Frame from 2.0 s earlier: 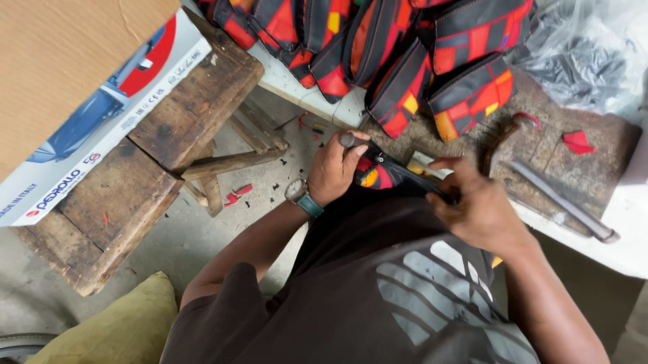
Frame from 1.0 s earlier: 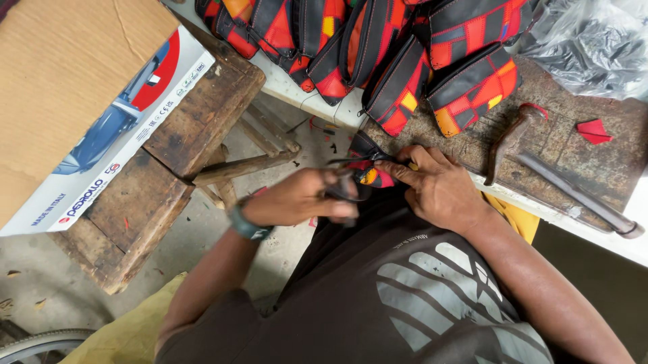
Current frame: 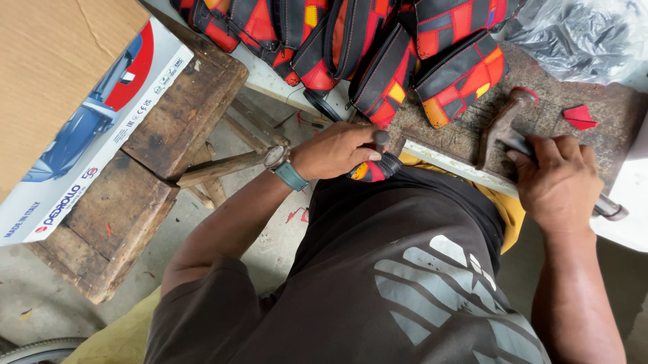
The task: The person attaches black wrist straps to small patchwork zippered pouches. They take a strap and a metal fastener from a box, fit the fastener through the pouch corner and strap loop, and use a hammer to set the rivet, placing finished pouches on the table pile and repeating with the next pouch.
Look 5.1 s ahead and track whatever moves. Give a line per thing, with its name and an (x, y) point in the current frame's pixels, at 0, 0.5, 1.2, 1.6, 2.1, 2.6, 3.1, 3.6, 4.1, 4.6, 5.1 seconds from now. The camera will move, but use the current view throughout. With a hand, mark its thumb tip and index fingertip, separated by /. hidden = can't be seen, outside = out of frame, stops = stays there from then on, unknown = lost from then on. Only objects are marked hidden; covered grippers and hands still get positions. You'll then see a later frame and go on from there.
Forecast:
patchwork zippered pouch: (373, 168) (373, 167) (376, 167) (373, 168) (356, 178) (324, 211) (544, 127) (647, 43) (639, 78) (617, 89) outside
metal rivet setter rod: (381, 141) (383, 144) (366, 125) (347, 129) (343, 122) (555, 71) (559, 67) stops
claw hammer: (537, 154) (452, 139) (581, 122) (572, 143) stops
left hand: (378, 155)/(381, 144) (379, 159)/(388, 143) (378, 136)/(375, 128) (365, 133)/(364, 125) (355, 132)/(353, 124) (528, 76)/(527, 63) outside (613, 29)/outside (600, 19)/(613, 1) outside (611, 56)/(615, 39)
right hand: (516, 150)/(535, 141) (495, 156)/(500, 147) (578, 139)/(595, 121) (415, 188)/(444, 147) (360, 193)/(361, 155) (337, 224)/(323, 202) (560, 163)/(629, 135) outside outside (604, 116)/outside outside

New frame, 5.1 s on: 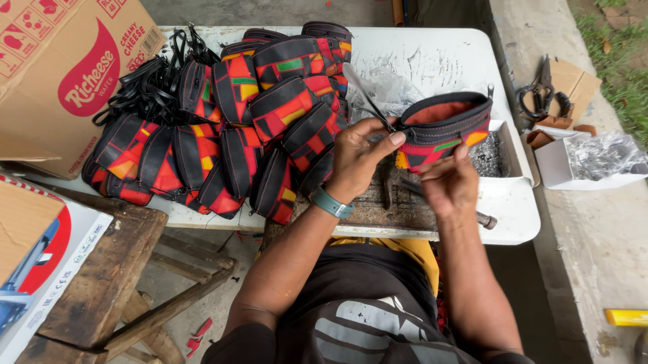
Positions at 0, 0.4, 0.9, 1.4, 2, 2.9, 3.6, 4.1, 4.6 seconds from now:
patchwork zippered pouch: (443, 131) (438, 136) (460, 127) (455, 129) (412, 139) (493, 106) (491, 125) (494, 72) (483, 62)
left hand: (399, 137)/(398, 127) (385, 132)/(374, 141) (393, 111)/(405, 108) (390, 109)/(399, 110) (388, 113)/(378, 95) (456, 17)/(447, 24) (382, 35)/(377, 30) (361, 31)/(353, 2) (259, 92)/(252, 80)
right hand: (459, 146)/(449, 130) (415, 147)/(424, 131) (442, 136)/(441, 123) (440, 135)/(435, 125) (461, 141)/(486, 106) (525, 121)/(527, 109) (524, 133)/(522, 123) (522, 79)/(530, 74) (487, 70)/(503, 57)

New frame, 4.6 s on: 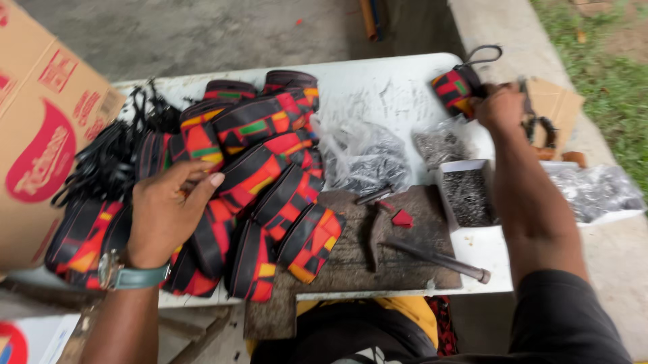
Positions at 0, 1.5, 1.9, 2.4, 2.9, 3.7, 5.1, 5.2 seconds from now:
patchwork zippered pouch: (458, 91) hidden (459, 111) stops
black wrist strap: hidden hidden hidden hidden (334, 120) (332, 151) (331, 170) (336, 170)
black wrist strap: hidden hidden hidden hidden (310, 143) (326, 197) stops
left hand: (218, 176)/(210, 163) (66, 151)/(68, 145) (98, 123)/(98, 113) unknown
right hand: (464, 98)/(477, 83) (343, 145)/(343, 137) (297, 204)/(290, 194) (383, 141)/(377, 137) (399, 163)/(396, 151) (394, 178)/(383, 177) (405, 145)/(411, 142) (412, 131)/(420, 127)

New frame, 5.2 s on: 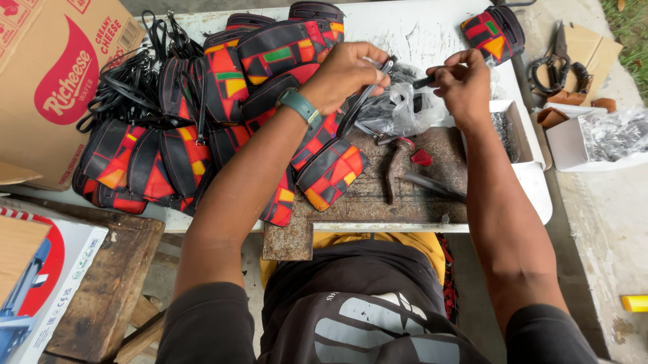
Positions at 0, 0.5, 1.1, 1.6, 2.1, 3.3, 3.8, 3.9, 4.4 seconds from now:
black wrist strap: (359, 103) (378, 165) (387, 160) (383, 185) (383, 204) (409, 204) (410, 194) stops
small black leather tab: (423, 82) (419, 126) (402, 159) (404, 168) (405, 172) (414, 203) (413, 194) stops
left hand: (381, 75)/(388, 63) (398, 131)/(396, 128) (393, 163)/(392, 156) (389, 166)/(392, 162) (388, 169)/(395, 166) (406, 215)/(404, 199) (404, 204)/(407, 184) stops
right hand: (440, 66)/(449, 62) (438, 127)/(446, 114) (403, 169)/(410, 162) (406, 180)/(412, 173) (414, 183)/(419, 176) (415, 208)/(428, 209) (418, 202)/(429, 197) (415, 202)/(424, 196) (419, 204)/(429, 202)

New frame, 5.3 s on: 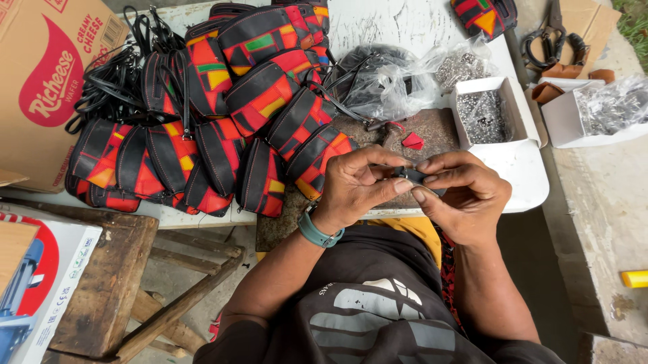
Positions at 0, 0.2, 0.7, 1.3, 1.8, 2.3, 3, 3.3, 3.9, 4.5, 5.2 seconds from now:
black wrist strap: (399, 173) (400, 184) (397, 177) (376, 166) (370, 163) stops
small black leather tab: (414, 176) (412, 185) (411, 178) (406, 134) (412, 140) stops
patchwork zippered pouch: (299, 122) (299, 122) (299, 122) (309, 114) (329, 71) (383, 122) (313, 132) (302, 113) (388, 120) (394, 125) (363, 96)
left hand: (401, 184)/(403, 165) (404, 197)/(405, 175) (404, 190)/(406, 170) (301, 102)/(283, 100) (322, 94)/(312, 85) (388, 152)/(382, 90) (322, 130)/(299, 117) (307, 104)/(285, 95) (396, 109)/(379, 88) (404, 106)/(387, 93) (364, 61)/(352, 62)
right hand: (416, 190)/(428, 183) (419, 190)/(431, 188) (422, 187)/(429, 179) (417, 136)/(416, 129) (402, 126)/(436, 88) (429, 133)/(402, 127) (467, 68)/(464, 66) (475, 54)/(473, 51) (410, 121)/(410, 117) (408, 121)/(407, 121) (482, 47)/(480, 49)

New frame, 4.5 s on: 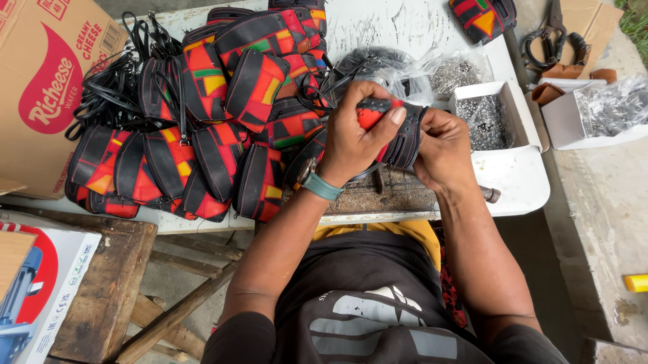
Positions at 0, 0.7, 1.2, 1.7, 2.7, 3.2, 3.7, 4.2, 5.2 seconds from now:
patchwork zippered pouch: (391, 129) (360, 100) (383, 112) (383, 113) (329, 89) (363, 128) (375, 142) (374, 140) (342, 97)
left hand: (401, 110)/(384, 96) (361, 65)/(349, 66) (390, 91)/(375, 78) (395, 104)/(373, 88) (339, 82)/(322, 69) (371, 123)/(350, 104) (381, 138)/(361, 116) (385, 145)/(361, 129) (321, 84)/(301, 109)
right hand: (406, 125)/(405, 124) (482, 47)/(479, 49) (416, 102)/(436, 92) (413, 122)/(431, 95) (404, 34)/(409, 30) (392, 128)/(404, 119) (405, 149)/(423, 122) (398, 162)/(418, 132) (418, 101)/(417, 94)

